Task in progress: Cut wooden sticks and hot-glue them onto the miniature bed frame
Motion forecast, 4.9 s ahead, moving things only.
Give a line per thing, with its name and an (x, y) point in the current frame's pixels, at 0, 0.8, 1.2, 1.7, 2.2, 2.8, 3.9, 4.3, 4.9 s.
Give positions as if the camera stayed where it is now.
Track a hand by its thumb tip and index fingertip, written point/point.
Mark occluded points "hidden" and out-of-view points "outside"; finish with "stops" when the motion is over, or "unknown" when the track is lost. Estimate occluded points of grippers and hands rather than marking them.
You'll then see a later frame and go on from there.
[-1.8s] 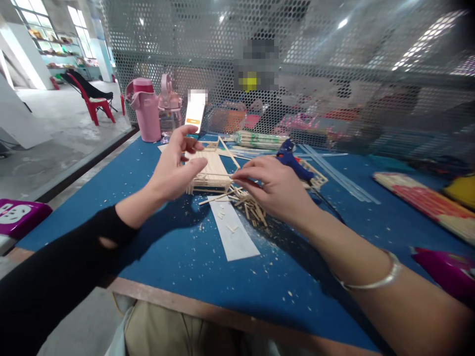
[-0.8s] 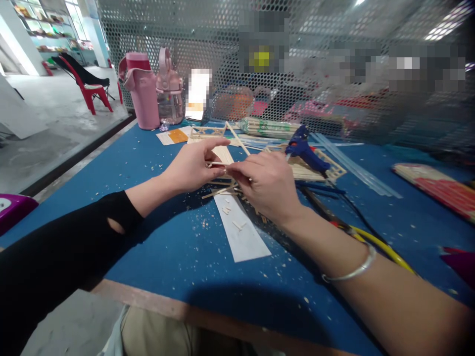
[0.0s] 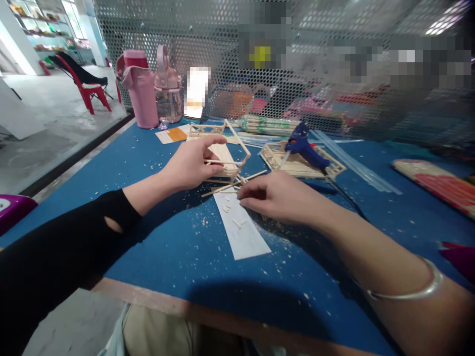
short wooden stick piece: hidden hidden hidden hidden hidden hidden (237, 174) (224, 173) (238, 207)
left hand: (222, 169)/(226, 142) (218, 172)/(221, 151) (217, 174)/(221, 153) stops
right hand: (245, 197)/(239, 201) (240, 202)/(233, 206) (231, 210)/(228, 216) (231, 209)/(225, 216) (236, 198)/(235, 208) (230, 200)/(232, 208) (241, 174)/(239, 175) (228, 173)/(226, 177) (239, 202)/(244, 210)

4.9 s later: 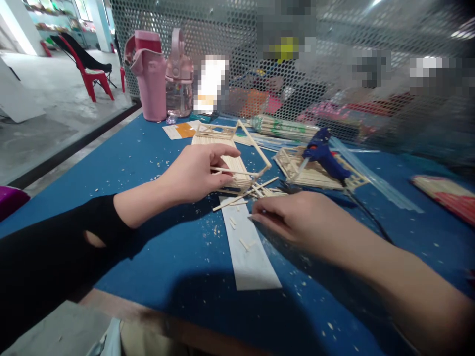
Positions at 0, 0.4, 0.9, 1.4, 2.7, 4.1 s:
left hand: (229, 178)/(239, 157) (230, 176)/(238, 150) (238, 171)/(237, 140) (233, 160)/(231, 135) (228, 181)/(237, 154) (228, 184)/(238, 158)
right hand: (252, 211)/(256, 219) (252, 217)/(245, 217) (248, 209)/(238, 211) (247, 200)/(236, 198) (249, 206)/(245, 213) (241, 185)/(229, 183)

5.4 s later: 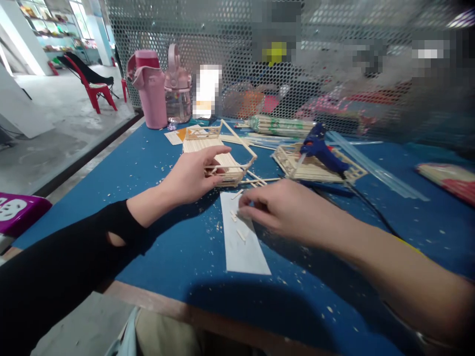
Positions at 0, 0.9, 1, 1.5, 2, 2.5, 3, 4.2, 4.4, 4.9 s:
miniature wooden bed frame: (215, 155) (224, 161) (224, 162) (229, 164) (227, 162) (219, 153) (229, 161) (232, 168) stops
left hand: (221, 176)/(230, 152) (229, 186)/(239, 156) (229, 187)/(239, 156) (233, 191)/(242, 160) (231, 186)/(238, 157) (226, 175)/(232, 149) (235, 187)/(240, 156) (243, 237)/(244, 228) (241, 241)/(244, 225) (246, 243)/(251, 230)
right hand: (238, 207)/(239, 213) (246, 208)/(240, 212) (251, 211)/(244, 215) (259, 222)/(250, 217) (250, 200)/(246, 203) (236, 193)/(235, 197) (251, 216)/(241, 221) (272, 216)/(271, 224) (262, 219)/(262, 227) (255, 217)/(255, 224)

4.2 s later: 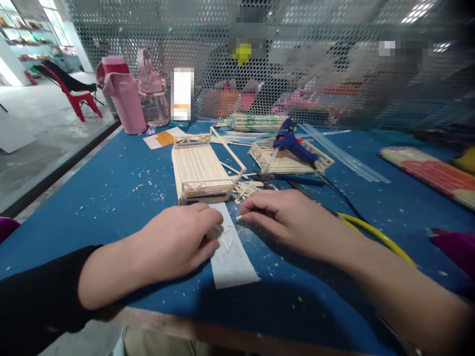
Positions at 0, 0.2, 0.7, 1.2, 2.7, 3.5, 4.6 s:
left hand: (216, 234)/(218, 225) (217, 239)/(219, 222) (221, 240)/(226, 227) (221, 238)/(221, 230) (228, 216)/(231, 224) (223, 240)/(228, 192) (221, 237)/(225, 177)
right hand: (244, 211)/(244, 219) (236, 214)/(238, 222) (230, 214)/(232, 220) (238, 213)/(234, 219) (237, 212)/(228, 218) (235, 216)/(234, 223) (234, 218)/(233, 226)

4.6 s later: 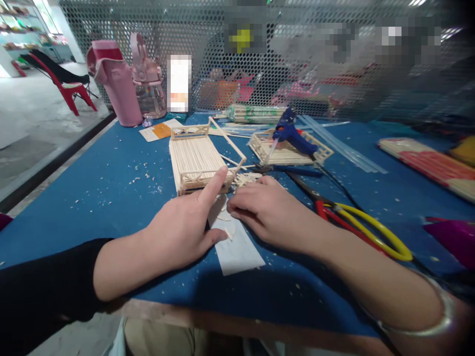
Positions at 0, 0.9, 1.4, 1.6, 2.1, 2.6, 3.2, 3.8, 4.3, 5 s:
short wooden stick piece: hidden (232, 190) (219, 174) (220, 177) (224, 189) (227, 180) (214, 177) (216, 175) (215, 176) (223, 184)
left hand: (221, 229)/(225, 168) (218, 204)/(229, 165) (213, 184)/(216, 137) (220, 185)/(219, 137) (210, 168)/(209, 174) (175, 132)/(145, 82) (213, 183)/(212, 142) (209, 178)/(212, 144) (209, 179)/(212, 147) (213, 186)/(223, 185)
right hand: (234, 210)/(233, 218) (236, 187)/(230, 193) (225, 178)/(215, 177) (223, 176)/(217, 177) (225, 187)/(226, 193) (228, 178)/(224, 180) (219, 178)/(211, 176) (222, 178)/(213, 173) (223, 180)/(208, 174) (221, 184)/(222, 190)

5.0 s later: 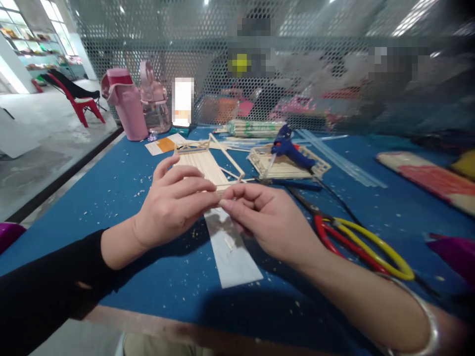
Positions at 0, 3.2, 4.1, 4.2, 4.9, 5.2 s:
blue hot glue gun: (289, 149) hidden (289, 144) (290, 141) (270, 155) (270, 155)
short wooden stick piece: (220, 200) (193, 174) (205, 184) (208, 187) (217, 189) (220, 195)
left hand: (212, 201)/(221, 201) (192, 171)/(194, 174) (201, 185)/(206, 183) (202, 188)/(209, 184) (210, 196)/(215, 191) (196, 192)/(204, 146)

